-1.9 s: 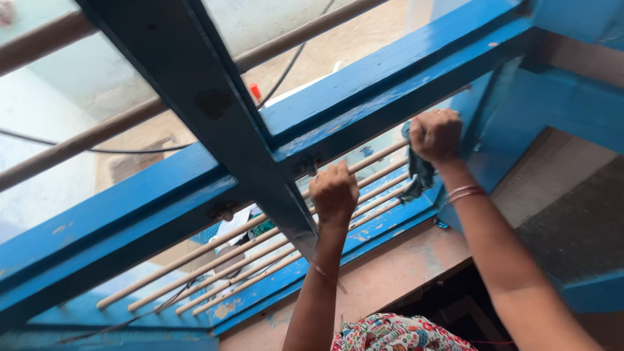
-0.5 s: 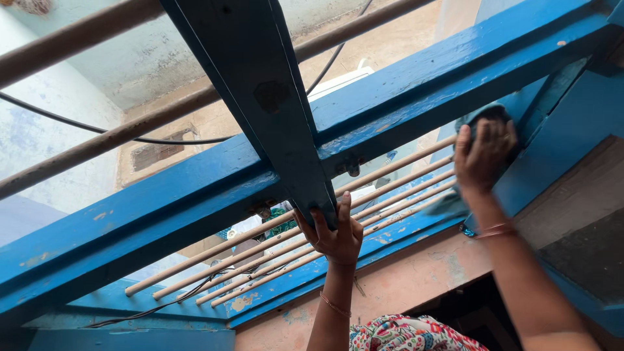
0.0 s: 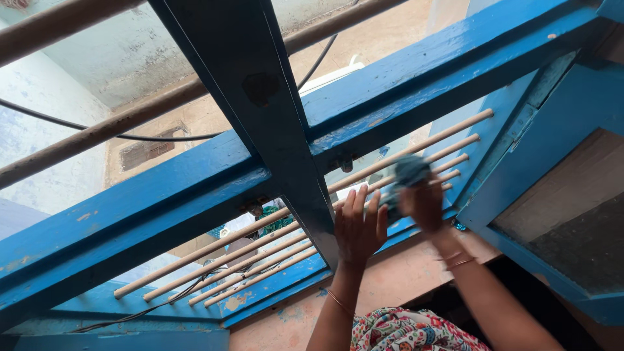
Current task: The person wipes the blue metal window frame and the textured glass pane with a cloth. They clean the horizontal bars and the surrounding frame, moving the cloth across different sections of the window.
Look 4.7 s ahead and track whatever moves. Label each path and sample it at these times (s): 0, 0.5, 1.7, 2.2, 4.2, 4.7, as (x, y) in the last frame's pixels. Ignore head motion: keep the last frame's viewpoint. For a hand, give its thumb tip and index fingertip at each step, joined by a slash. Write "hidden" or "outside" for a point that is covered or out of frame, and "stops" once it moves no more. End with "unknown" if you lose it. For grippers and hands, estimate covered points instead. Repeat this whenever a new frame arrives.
teal cleaning cloth: (409, 174) (380, 187) (424, 191) (443, 170) (405, 212) (449, 175)
left hand: (385, 208)/(377, 194) (368, 203)/(357, 187) (354, 201)/(355, 194) (343, 208)/(347, 180) (367, 198)/(371, 167) (363, 194)/(370, 168)
right hand: (404, 187)/(407, 169) (376, 209)/(374, 195) (408, 210)/(411, 191) (430, 187)/(439, 176) (356, 223)/(356, 209) (439, 186)/(443, 170)

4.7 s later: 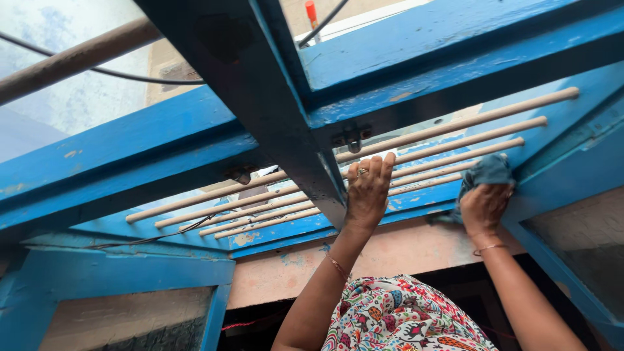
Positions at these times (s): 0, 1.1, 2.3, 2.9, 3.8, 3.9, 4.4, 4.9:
teal cleaning cloth: (486, 175) (421, 204) (400, 218) (430, 225) (419, 205) (455, 197) (435, 232) (455, 219)
left hand: (376, 179)/(390, 152) (373, 211)/(376, 183) (368, 203)/(370, 180) (368, 201)/(371, 178) (368, 201)/(369, 182) (369, 200)/(369, 181) stops
right hand: (470, 185)/(480, 168) (385, 210)/(381, 203) (408, 213)/(417, 200) (373, 205)/(375, 201) (422, 211)/(426, 204) (445, 208)/(456, 198) (387, 235)/(382, 229) (433, 222)/(433, 219)

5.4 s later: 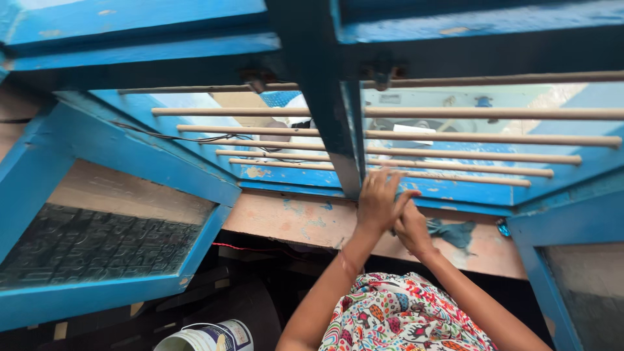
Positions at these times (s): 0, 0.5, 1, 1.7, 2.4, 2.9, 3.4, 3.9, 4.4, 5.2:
teal cleaning cloth: (449, 232) (336, 131) (344, 184) (320, 169) (150, 155) (212, 143) (283, 130) (164, 148) (238, 145) (183, 177)
left hand: (409, 193)/(397, 170) (295, 219)/(301, 198) (265, 223)/(277, 211) (160, 256)/(185, 245) (149, 252)/(174, 248) (142, 260)/(168, 256) (126, 271)/(153, 265) (131, 270)/(155, 264) (155, 271)/(178, 265) (134, 279)/(160, 272)
right hand: (393, 213)/(399, 198) (305, 145)/(322, 121) (327, 186)/(328, 178) (290, 173)/(307, 154) (85, 79)/(106, 85) (194, 89)/(231, 109) (246, 134)/(274, 114) (102, 131)/(137, 143) (234, 156)/(256, 146) (138, 160)/(162, 157)

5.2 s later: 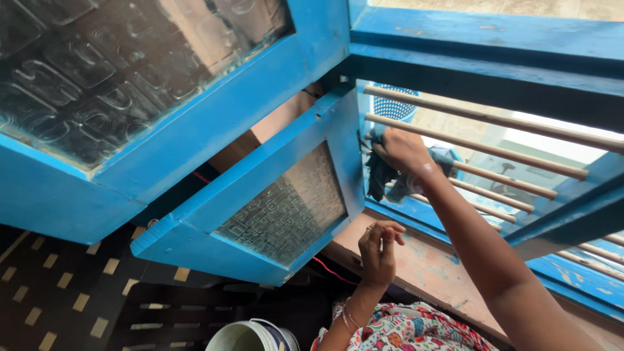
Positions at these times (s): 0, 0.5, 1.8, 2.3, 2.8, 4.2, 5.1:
teal cleaning cloth: (400, 171) (452, 171) (444, 190) (488, 221) (410, 173) (425, 194) (398, 201)
left hand: (390, 227)/(399, 231) (391, 224)/(401, 229) (402, 218)/(402, 218) (420, 225)/(417, 223) (404, 222)/(401, 219) (415, 233)/(411, 229) (408, 253)/(406, 247)
right hand: (375, 146)/(389, 150) (444, 185)/(455, 177) (448, 193)/(452, 189) (484, 234)/(483, 229) (405, 179)/(405, 173) (425, 205)/(419, 195) (391, 199)/(396, 189)

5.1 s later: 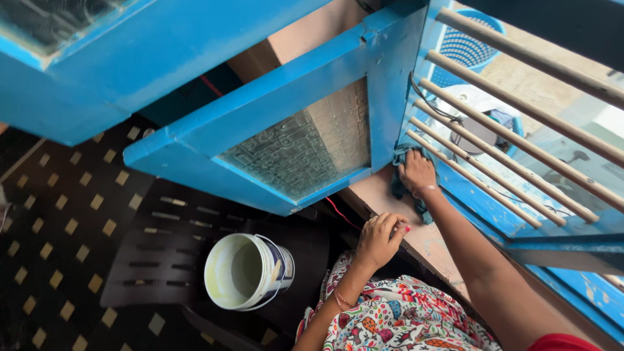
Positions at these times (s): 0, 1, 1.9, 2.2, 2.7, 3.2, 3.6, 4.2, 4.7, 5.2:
teal cleaning cloth: (408, 168) (460, 237) (374, 161) (372, 138) (401, 58) (289, 122) (371, 92) (256, 158) (248, 181) (269, 204)
small blue window shutter with textured glass: (304, 144) (304, 144) (280, 147) (273, 148) (251, 163) (219, 172) (193, 191) (159, 192) (173, 187) (167, 186)
left hand: (405, 228)/(404, 220) (382, 200)/(380, 199) (319, 61)/(289, 37) (318, 63)/(287, 37) (302, 98)/(279, 63) (115, 136)/(106, 122) (91, 142)/(93, 126) (70, 177)/(88, 135) (94, 148)/(88, 127) (86, 149)/(82, 130)
right hand: (401, 165)/(409, 155) (457, 210)/(457, 203) (356, 171)/(359, 167) (349, 143)/(350, 139) (360, 76)/(366, 59) (304, 134)/(320, 111) (340, 100)/(360, 77) (250, 175)/(244, 153) (238, 190)/(231, 178) (237, 202)/(233, 195)

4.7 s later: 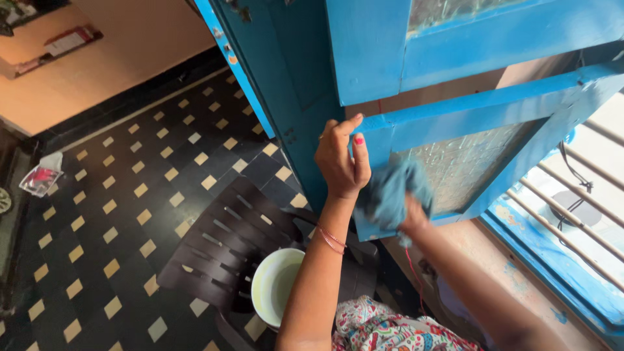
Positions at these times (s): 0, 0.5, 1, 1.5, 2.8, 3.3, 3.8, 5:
teal cleaning cloth: (392, 193) (399, 220) (480, 174) (421, 188) (449, 214) (438, 186) (419, 194) (396, 250)
left hand: (359, 131)/(356, 114) (357, 130)/(354, 115) (360, 134)/(357, 119) (357, 134)/(352, 119) (357, 132)/(342, 119) (355, 133)/(339, 121) (356, 135)/(340, 121) (348, 131)/(333, 118)
right hand: (378, 200)/(376, 188) (365, 213)/(364, 205) (442, 164)/(448, 156) (404, 183)/(410, 168) (427, 214)/(433, 198) (405, 187)/(407, 169) (402, 201)/(400, 183) (406, 258)/(400, 241)

